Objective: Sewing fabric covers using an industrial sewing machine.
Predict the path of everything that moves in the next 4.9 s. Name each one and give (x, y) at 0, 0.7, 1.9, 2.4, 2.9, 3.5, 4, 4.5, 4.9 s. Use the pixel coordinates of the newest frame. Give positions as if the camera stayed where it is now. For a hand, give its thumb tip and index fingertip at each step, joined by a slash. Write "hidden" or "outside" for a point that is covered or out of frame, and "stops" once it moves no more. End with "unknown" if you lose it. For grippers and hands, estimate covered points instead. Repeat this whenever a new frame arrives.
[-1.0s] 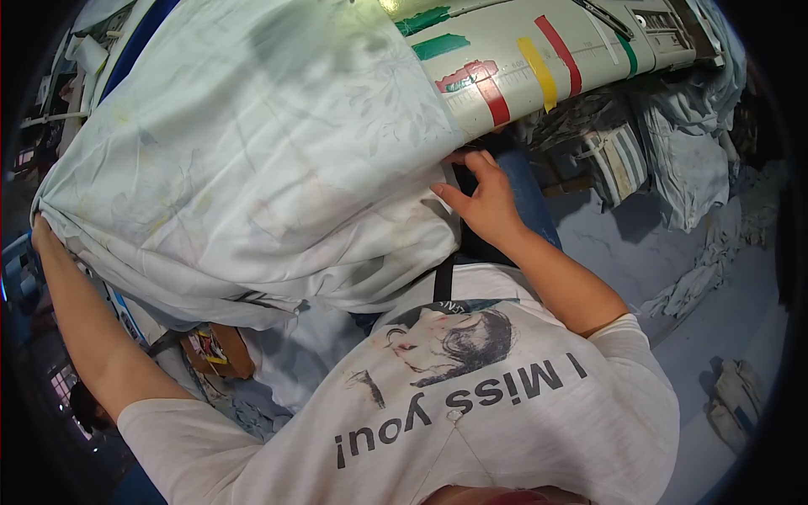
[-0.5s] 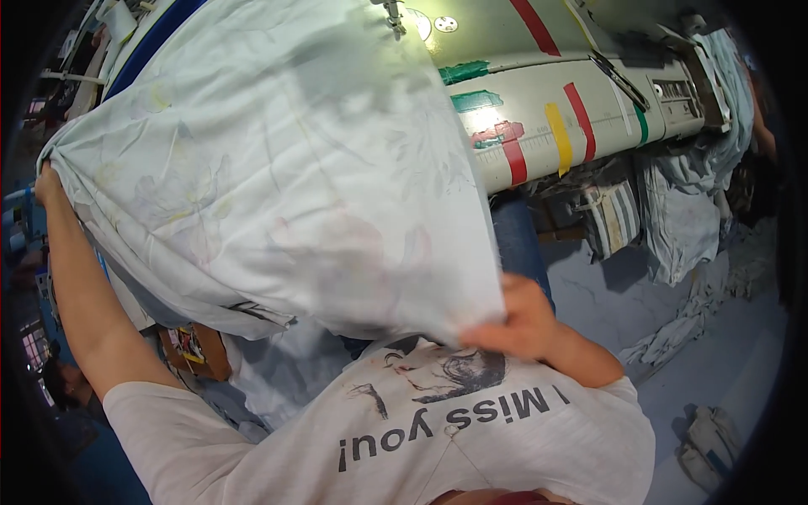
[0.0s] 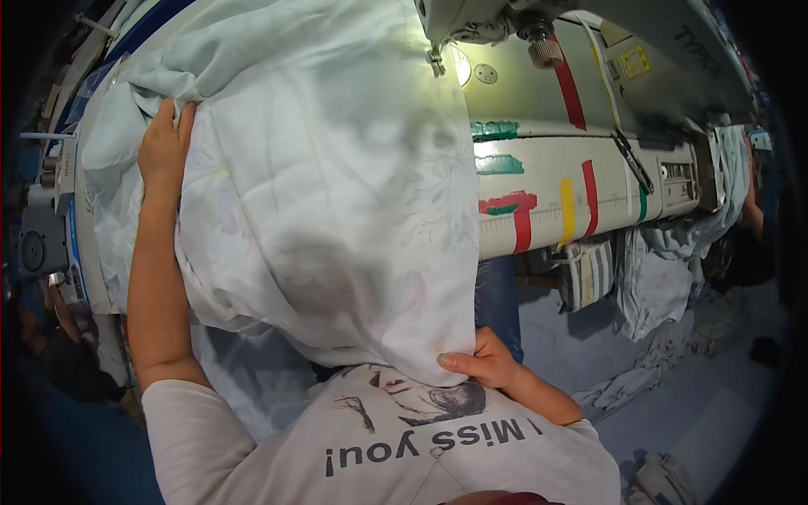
large white floral fabric cover: (316, 189) (329, 142) (253, 186) (312, 194) (317, 164) (325, 141) (278, 157) (281, 189) (320, 197)
left hand: (193, 107)/(175, 110) (216, 10)/(200, 22) unknown
right hand: (444, 362)/(430, 358) (442, 322)/(425, 314) (465, 392)/(452, 384) (441, 372)/(432, 378) (448, 341)/(432, 343) (454, 311)/(433, 303) (374, 336)/(370, 328) (460, 379)/(441, 373) (438, 375)/(427, 371)

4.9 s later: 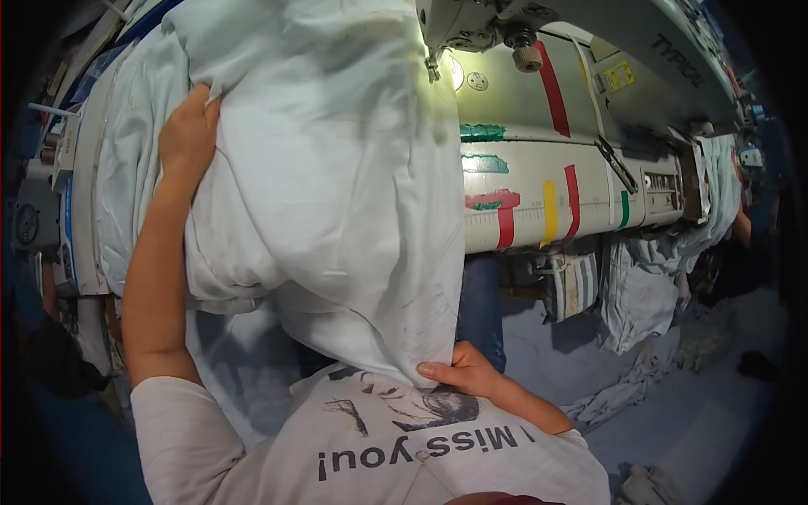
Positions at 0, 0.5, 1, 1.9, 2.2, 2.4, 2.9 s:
large white floral fabric cover: (316, 189) (330, 151) (331, 134) (261, 175) (297, 173) (307, 167) (320, 145)
left hand: (216, 105)/(211, 100) (230, 23)/(222, 27) outside unknown
right hand: (421, 372)/(410, 369) (432, 316)/(419, 318) (429, 303)/(417, 300) (444, 366)/(426, 362) (425, 360)/(412, 364) (423, 357)/(409, 359) (438, 310)/(421, 306)

